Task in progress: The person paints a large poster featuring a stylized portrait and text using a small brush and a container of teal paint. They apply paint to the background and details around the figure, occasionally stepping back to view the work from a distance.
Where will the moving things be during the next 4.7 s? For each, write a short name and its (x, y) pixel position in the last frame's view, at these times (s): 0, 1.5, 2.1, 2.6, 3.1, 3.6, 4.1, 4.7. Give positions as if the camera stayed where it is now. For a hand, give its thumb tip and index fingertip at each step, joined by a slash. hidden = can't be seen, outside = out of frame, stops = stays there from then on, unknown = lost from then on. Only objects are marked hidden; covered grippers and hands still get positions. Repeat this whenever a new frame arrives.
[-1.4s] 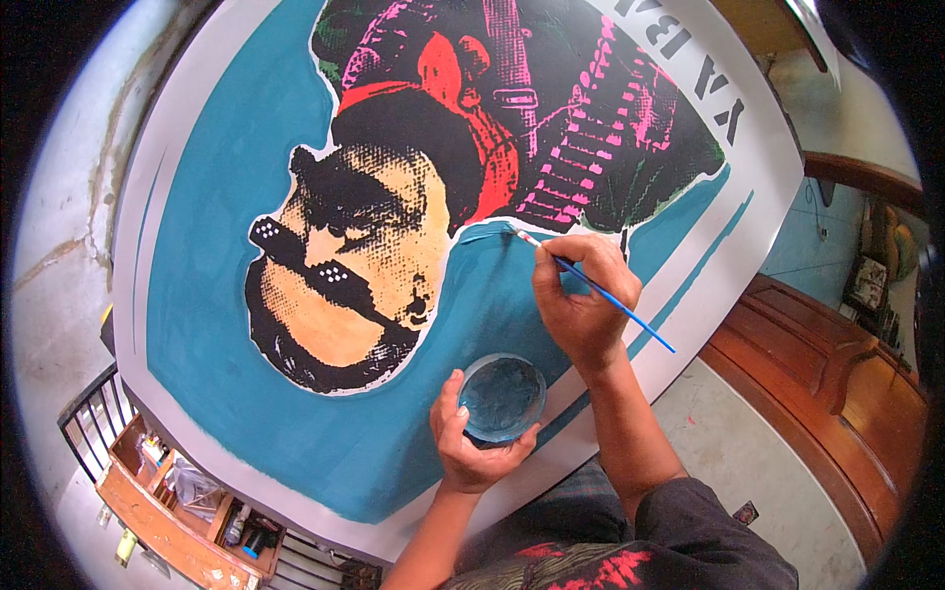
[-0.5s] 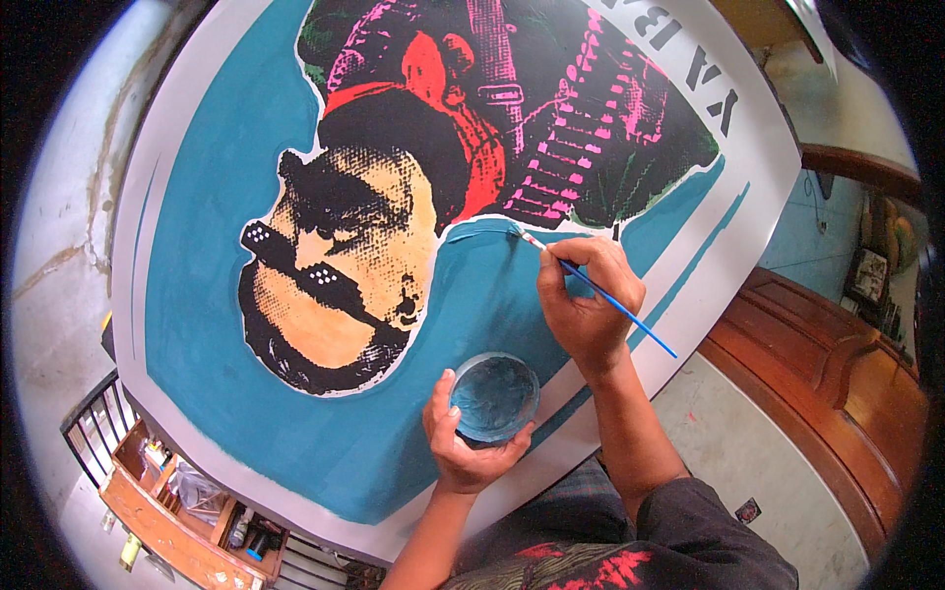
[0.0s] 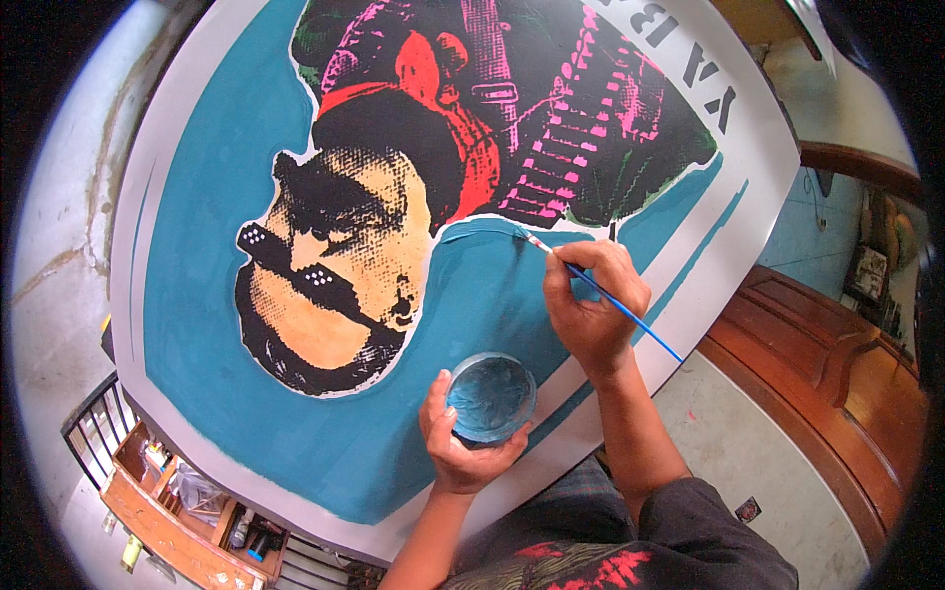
thin blue paintbrush: (601, 292) (546, 293) (543, 299) (553, 303) (585, 303) (612, 305) (632, 308) (637, 292)
right hand: (557, 256)/(562, 255) (497, 261)/(502, 258) (501, 264)/(505, 264) (510, 266)/(515, 265) (548, 264)/(555, 263) (576, 265)/(587, 266) (596, 271)/(604, 268) (590, 260)/(602, 257)

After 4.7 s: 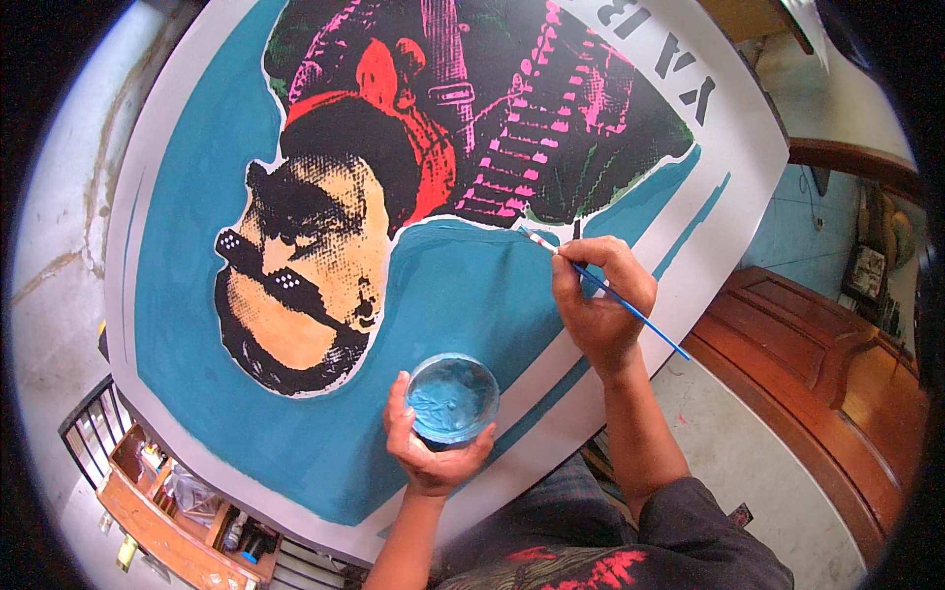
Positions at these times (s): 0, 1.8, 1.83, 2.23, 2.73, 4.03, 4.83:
thin blue paintbrush: (605, 292) (606, 293) (604, 293) (605, 290) (610, 293) (627, 266) (643, 280)
right hand: (557, 260)/(567, 256) (563, 260)/(567, 258) (562, 260)/(566, 258) (565, 255)/(569, 255) (572, 257)/(576, 258) (572, 236)/(580, 244) (580, 253)/(591, 258)

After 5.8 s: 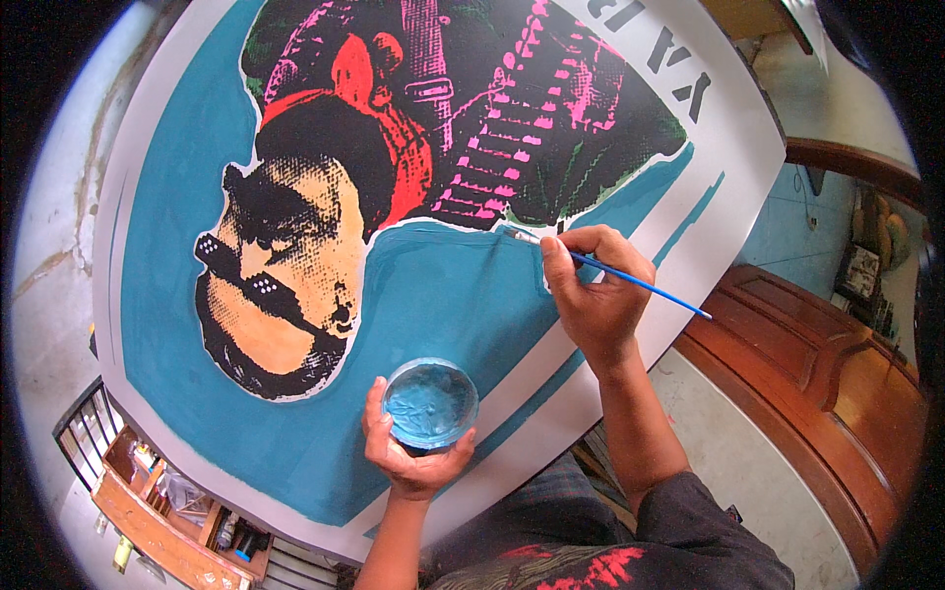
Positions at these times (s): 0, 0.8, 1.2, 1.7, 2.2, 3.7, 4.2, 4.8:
thin blue paintbrush: (610, 271) (622, 278) (626, 289) (622, 286) (611, 279) (616, 315) (615, 327) (624, 324)
right hand: (544, 243)/(557, 250) (558, 249)/(572, 255) (569, 259)/(582, 266) (560, 254)/(573, 259) (551, 252)/(565, 257) (575, 275)/(582, 275) (574, 289)/(581, 293) (575, 289)/(586, 294)

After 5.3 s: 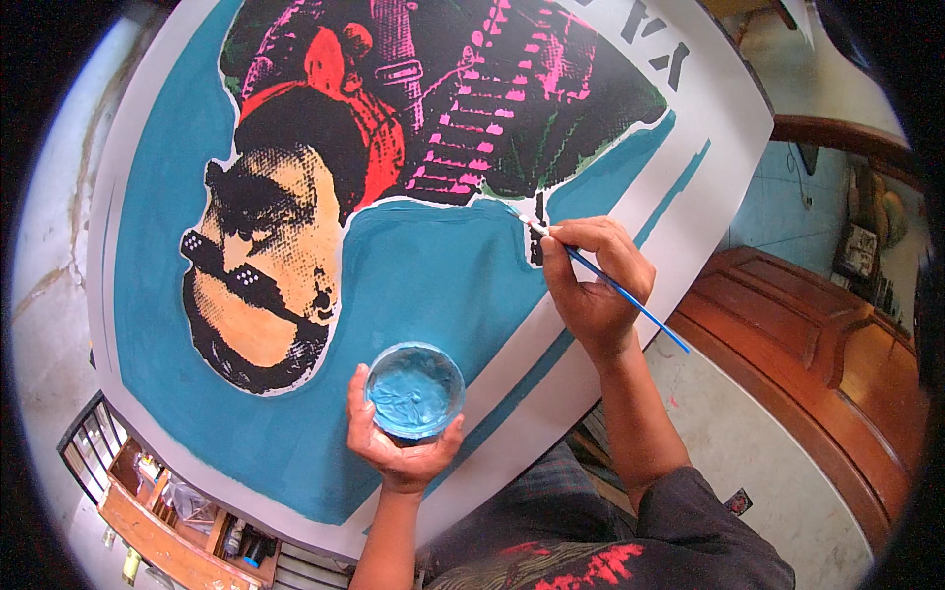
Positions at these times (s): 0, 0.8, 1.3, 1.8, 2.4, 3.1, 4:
right hand: (551, 235)/(559, 233) (540, 240)/(549, 236) (553, 245)/(561, 244) (564, 249)/(575, 250) (543, 243)/(556, 241) (540, 241)/(551, 238) (531, 243)/(543, 241)

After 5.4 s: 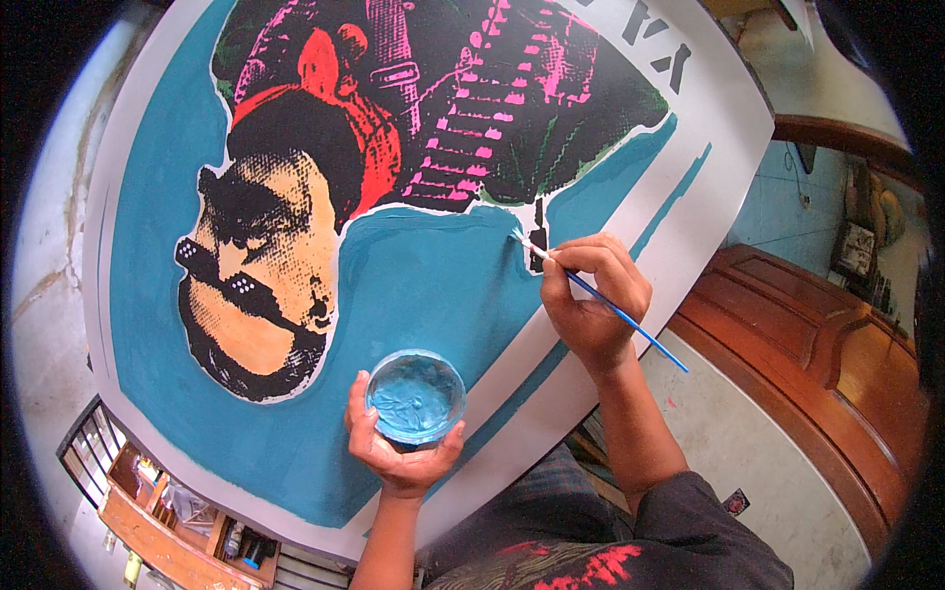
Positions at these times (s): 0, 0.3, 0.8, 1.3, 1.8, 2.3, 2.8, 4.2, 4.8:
thin blue paintbrush: (601, 299) (607, 308) (609, 311) (658, 315) (695, 428) (712, 369) (692, 350) (674, 422) (668, 387)
round container of teal paint: (415, 398) (416, 397) (414, 396) (418, 393) (428, 339) (382, 450) (361, 528) (315, 515) (337, 531)
left hand: (462, 425)/(374, 407) (461, 425)/(372, 408) (460, 424)/(373, 407) (460, 411)/(378, 399) (466, 353)/(380, 331) (416, 448)/(342, 454) (376, 520)/(344, 539) (339, 515)/(296, 519) (359, 528)/(320, 536)
right hand: (549, 258)/(557, 259) (554, 268)/(561, 270) (558, 277)/(567, 280) (629, 291)/(631, 297) (678, 410)/(673, 414) (704, 362)/(700, 364) (683, 348)/(681, 347) (662, 412)/(654, 414) (652, 386)/(651, 381)

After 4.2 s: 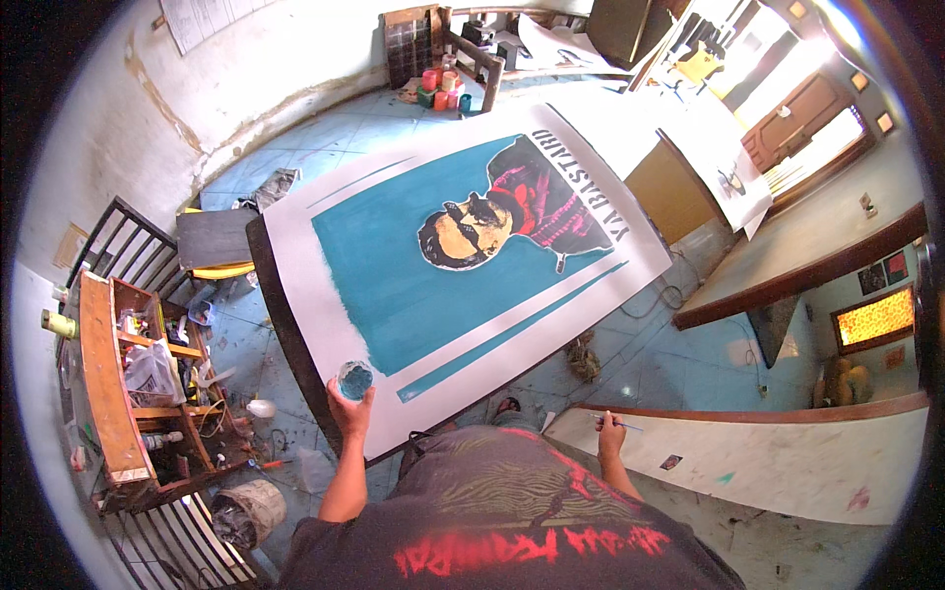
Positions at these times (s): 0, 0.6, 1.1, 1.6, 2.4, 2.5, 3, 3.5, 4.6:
thin blue paintbrush: (616, 423) (611, 397) (632, 370) (577, 275) (518, 293) (514, 296) (512, 293) (512, 291) (528, 197)
round container of teal paint: (354, 381) (361, 401) (407, 385) (455, 309) (460, 301) (459, 298) (460, 298) (456, 297) (393, 301)
left hand: (374, 389)/(334, 377) (381, 406)/(341, 400) (430, 391)/(387, 384) (478, 326)/(429, 298) (482, 323)/(434, 288) (482, 321)/(435, 289) (483, 320)/(436, 287) (480, 319)/(433, 286) (415, 312)/(370, 298)
right hand: (606, 411)/(601, 416) (600, 393)/(600, 391) (628, 364)/(627, 368) (551, 280)/(553, 279) (486, 310)/(491, 303) (485, 315)/(490, 307) (482, 308)/(488, 301) (476, 304)/(481, 296) (509, 197)/(507, 200)

